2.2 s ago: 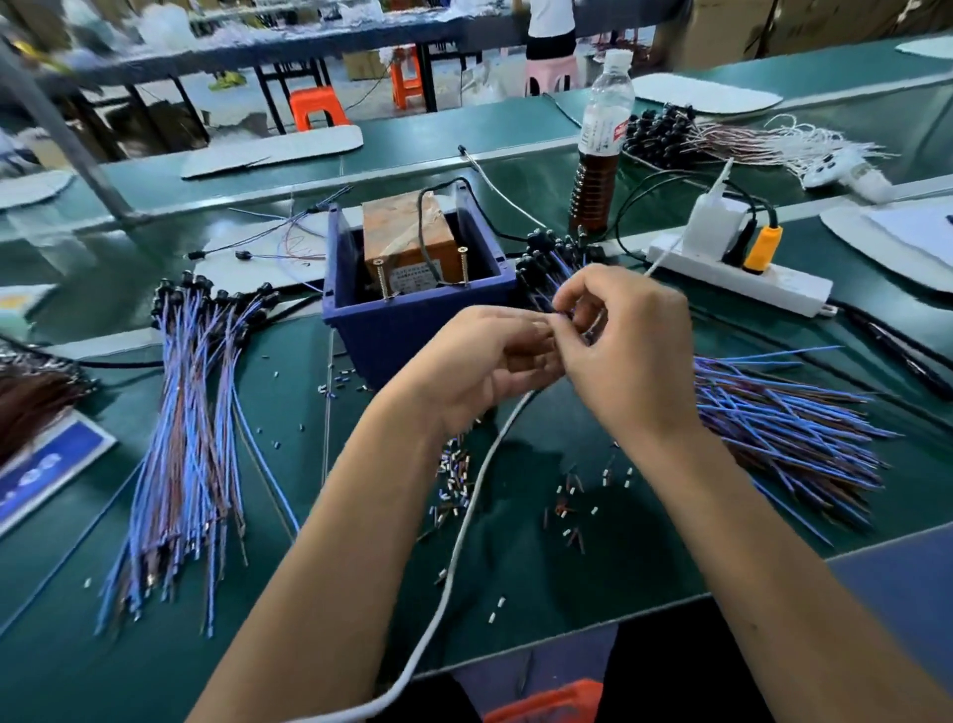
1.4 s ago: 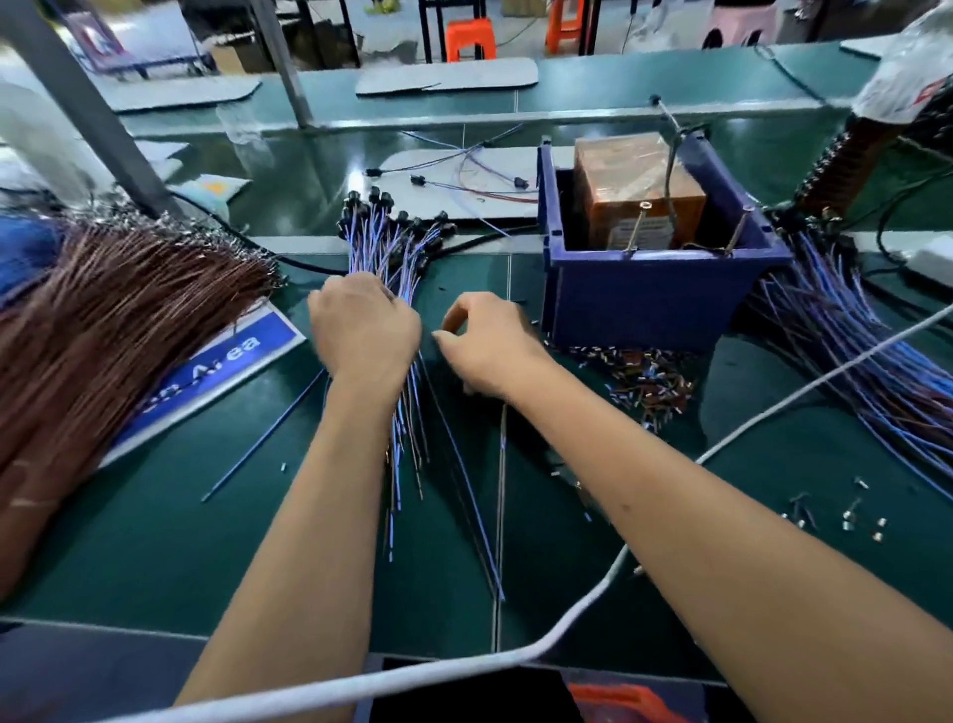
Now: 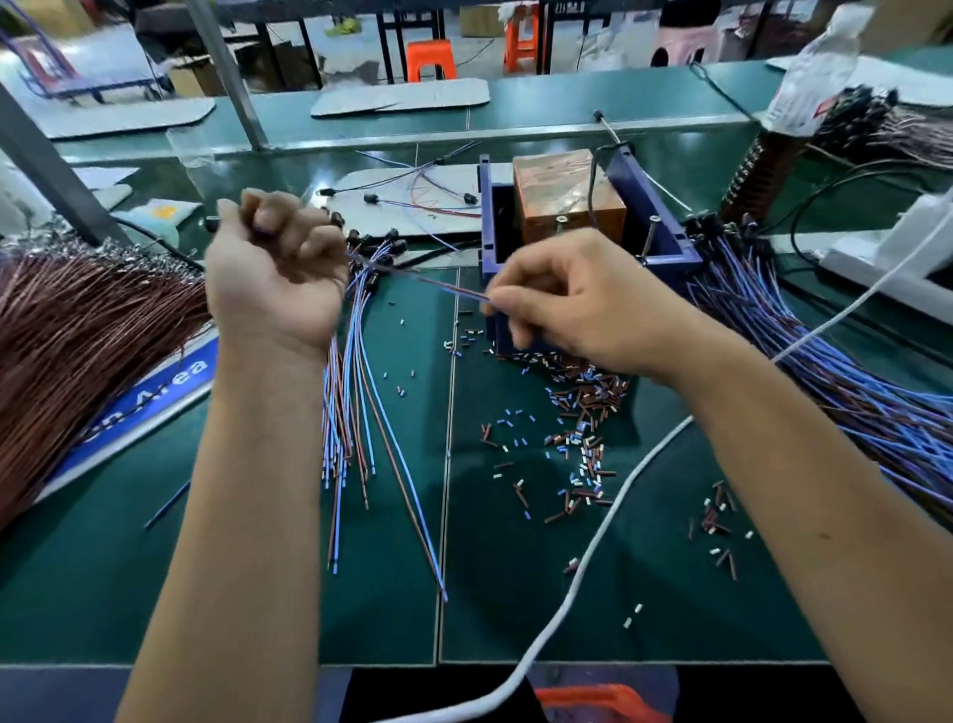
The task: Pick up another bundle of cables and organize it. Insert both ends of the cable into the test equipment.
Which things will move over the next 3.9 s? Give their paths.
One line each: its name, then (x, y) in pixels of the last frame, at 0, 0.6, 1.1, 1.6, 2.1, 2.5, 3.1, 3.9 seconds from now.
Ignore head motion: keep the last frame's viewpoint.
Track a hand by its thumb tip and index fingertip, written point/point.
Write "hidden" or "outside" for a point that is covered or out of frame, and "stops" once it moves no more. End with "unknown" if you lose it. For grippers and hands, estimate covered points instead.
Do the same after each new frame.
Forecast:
blue and brown cable with small bulb: (410, 276) (628, 321) (572, 337) (549, 327) (572, 336) (569, 333) (565, 312) (570, 363)
left hand: (241, 195)/(257, 199) (631, 324)/(656, 267) (562, 313)/(554, 330) (551, 320)/(565, 326) (576, 319)/(581, 334) (575, 304)/(578, 324) (532, 277)/(540, 288) (533, 264)/(550, 268)
right hand: (497, 298)/(498, 318) (618, 333)/(613, 339) (616, 318)/(620, 328) (630, 313)/(631, 315) (617, 317)/(618, 328) (611, 327)/(599, 306) (674, 273)/(679, 282) (678, 248)/(662, 247)

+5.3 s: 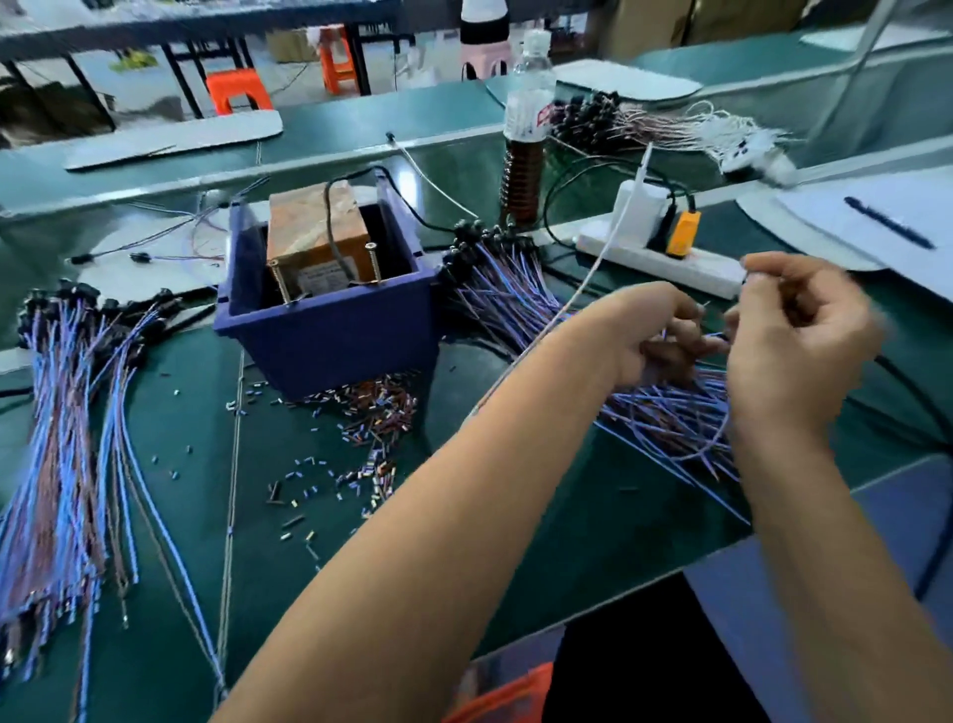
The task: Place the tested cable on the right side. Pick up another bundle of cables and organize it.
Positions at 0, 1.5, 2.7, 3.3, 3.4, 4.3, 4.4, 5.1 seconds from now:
blue and brown cable with small bulb: (721, 402) (556, 300) hidden hidden hidden hidden hidden hidden
blue and brown cable with small bulb: hidden hidden hidden hidden hidden (141, 375) (149, 335) (346, 358)
left hand: (683, 329)/(693, 329) (519, 289)/(517, 283) (123, 381)/(88, 376) (133, 364)/(112, 355) (158, 360)/(136, 360) outside outside (324, 323)/(340, 329)
right hand: (766, 285)/(750, 263) (584, 331)/(603, 296) (173, 448)/(164, 433) (181, 438)/(173, 431) (179, 442)/(181, 435) (122, 385)/(119, 441) (134, 353)/(143, 411) (353, 353)/(353, 361)

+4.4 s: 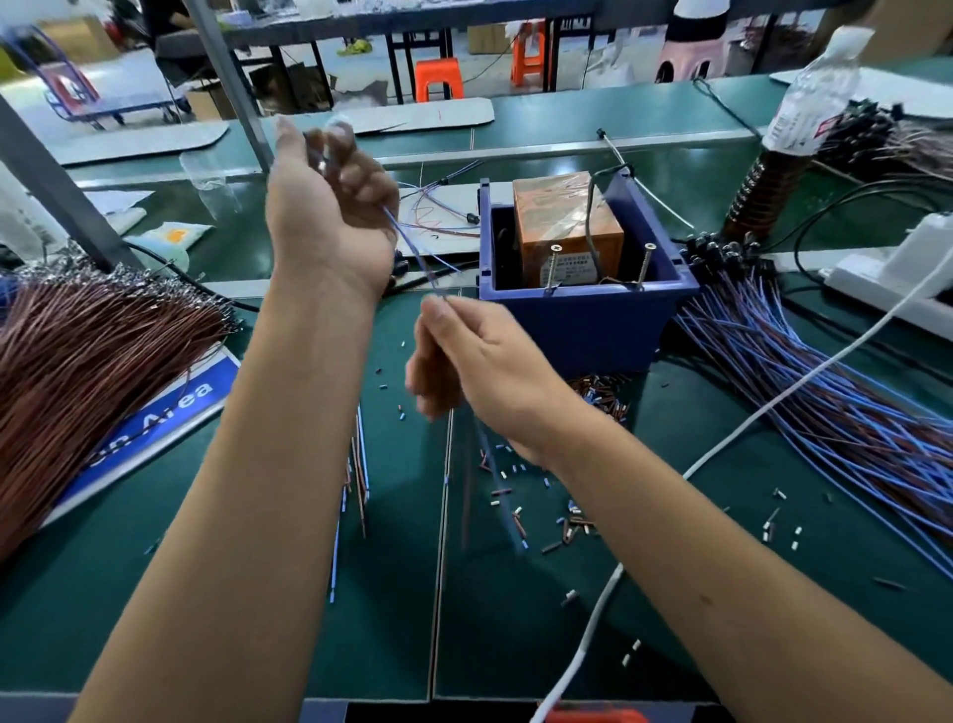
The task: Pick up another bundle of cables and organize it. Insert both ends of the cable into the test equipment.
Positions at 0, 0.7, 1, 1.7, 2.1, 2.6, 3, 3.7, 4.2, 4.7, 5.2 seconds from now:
blue and brown cable with small bulb: (436, 294) (592, 352) (592, 352) (571, 359) (560, 349) (574, 370) (578, 374) (566, 355) (555, 369) (561, 384) (558, 388)
left hand: (309, 124)/(341, 138) (586, 315)/(591, 323) (587, 348)/(584, 351) (575, 347)/(572, 356) (566, 337)/(565, 343) (572, 345)/(572, 354) (573, 344)/(573, 355) (562, 324)/(566, 337) (501, 293)/(508, 312) (530, 295)/(538, 303) (531, 299)/(540, 293)
right hand: (424, 307)/(425, 359) (598, 350)/(597, 357) (598, 354)/(604, 359) (610, 331)/(610, 347) (662, 294)/(623, 328) (604, 336)/(607, 353) (614, 328)/(613, 350) (588, 340)/(583, 326) (698, 289)/(687, 307) (679, 293)/(664, 286) (674, 294)/(658, 277)

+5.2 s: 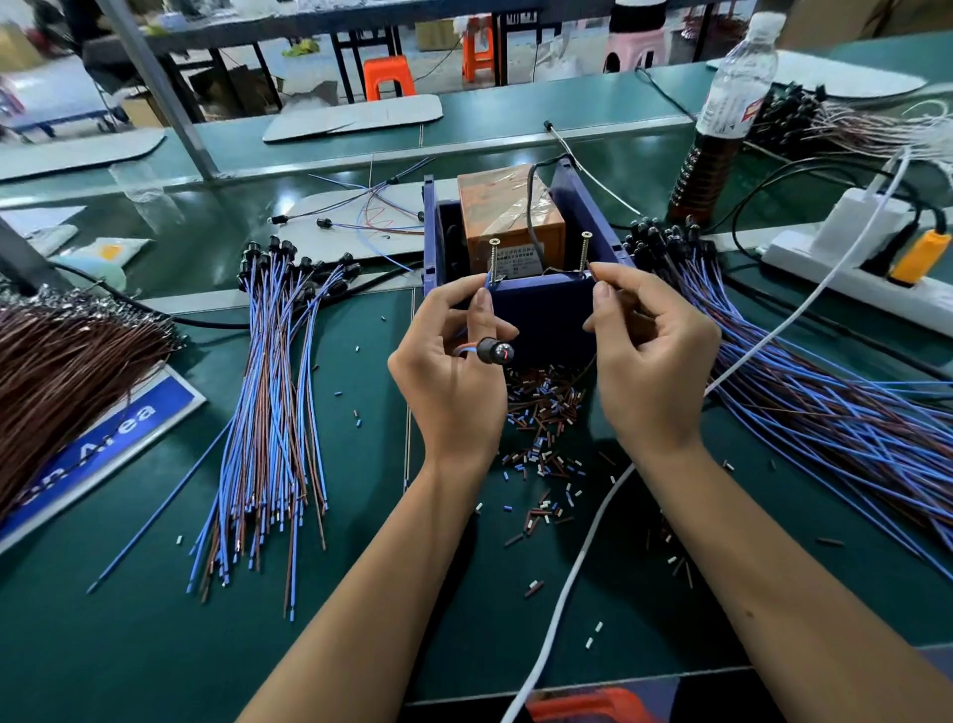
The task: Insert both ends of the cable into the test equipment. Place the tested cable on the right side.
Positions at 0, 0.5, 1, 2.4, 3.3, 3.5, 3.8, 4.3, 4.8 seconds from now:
blue and brown cable with small bulb: (509, 380) (507, 383) (509, 388) outside (747, 328) (728, 326) hidden hidden hidden
left hand: (475, 293)/(484, 287) (478, 292)/(488, 284) (471, 296)/(483, 287) outside (721, 205)/(703, 244) (691, 267)/(669, 275) (713, 284)/(662, 293) (732, 328)/(690, 350) (390, 330)/(375, 354)
right hand: (613, 279)/(597, 264) (614, 282)/(599, 265) (612, 284)/(599, 265) outside (891, 360)/(909, 383) (809, 384)/(826, 391) (797, 377)/(817, 378) (753, 377)/(781, 355) (428, 379)/(440, 384)

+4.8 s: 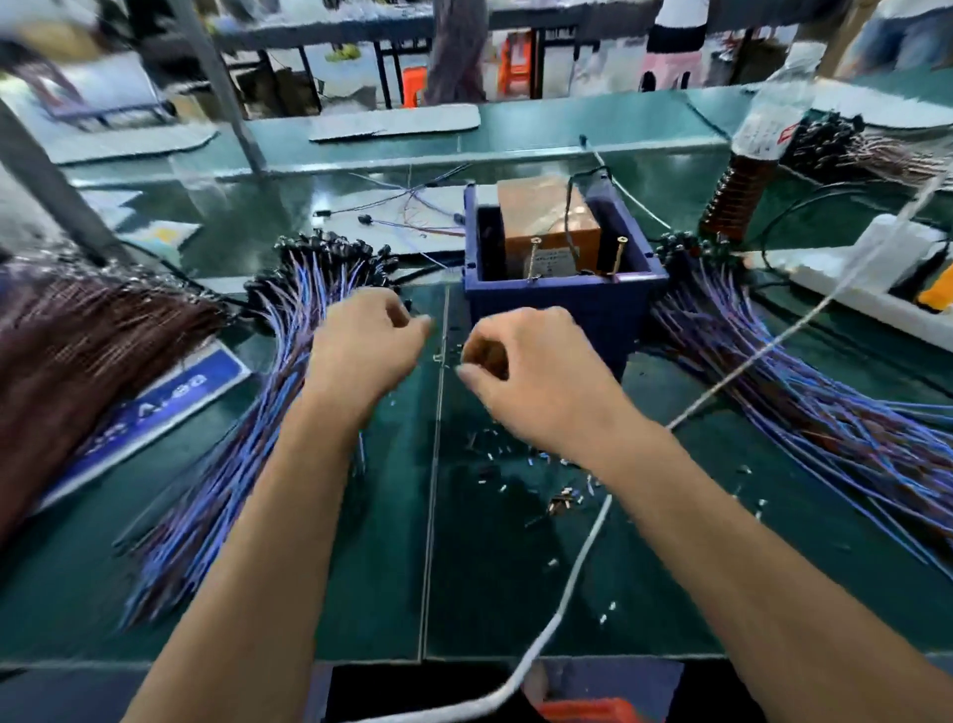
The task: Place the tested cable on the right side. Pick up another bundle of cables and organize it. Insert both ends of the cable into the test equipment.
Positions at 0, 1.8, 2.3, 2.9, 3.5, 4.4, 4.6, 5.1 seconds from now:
blue and brown cable with small bulb: hidden hidden (599, 336) (579, 332) (575, 330) (576, 349) (574, 348) (596, 340)

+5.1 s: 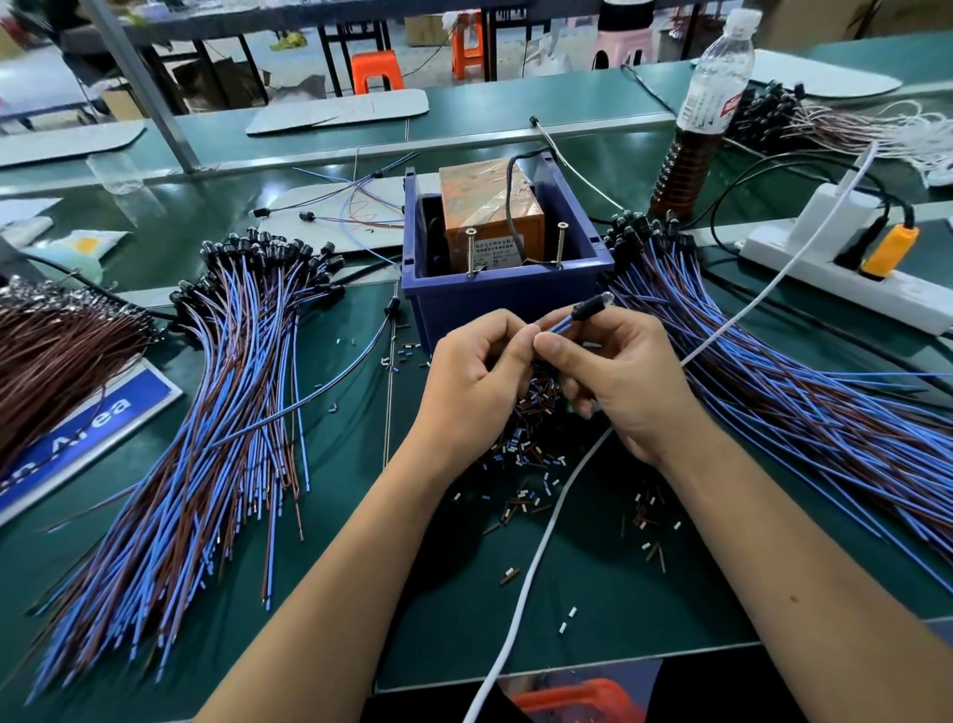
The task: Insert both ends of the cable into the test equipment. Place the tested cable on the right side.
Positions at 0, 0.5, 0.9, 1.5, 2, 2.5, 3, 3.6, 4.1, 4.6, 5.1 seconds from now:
blue and brown cable with small bulb: (546, 332) (523, 370) (525, 384) (518, 385) (498, 394) (499, 391) (498, 393) (500, 393) (691, 373) (850, 369) (756, 284)
left hand: (528, 325)/(527, 363) (538, 319)/(527, 327) (549, 324)/(542, 327) (517, 309)/(516, 314) (443, 291)/(450, 290) (447, 273)/(456, 283) (451, 274)/(464, 284) (454, 276)/(466, 285) (716, 287)/(718, 307) (785, 311)/(817, 294) (679, 214)/(713, 214)
right hand: (541, 339)/(539, 335) (557, 324)/(556, 333) (539, 335)/(532, 350) (539, 332)/(535, 332) (597, 277)/(586, 277) (584, 259)/(570, 256) (584, 263)/(570, 258) (585, 264)/(572, 259) (775, 254)/(769, 239) outside (798, 293)/(793, 303)

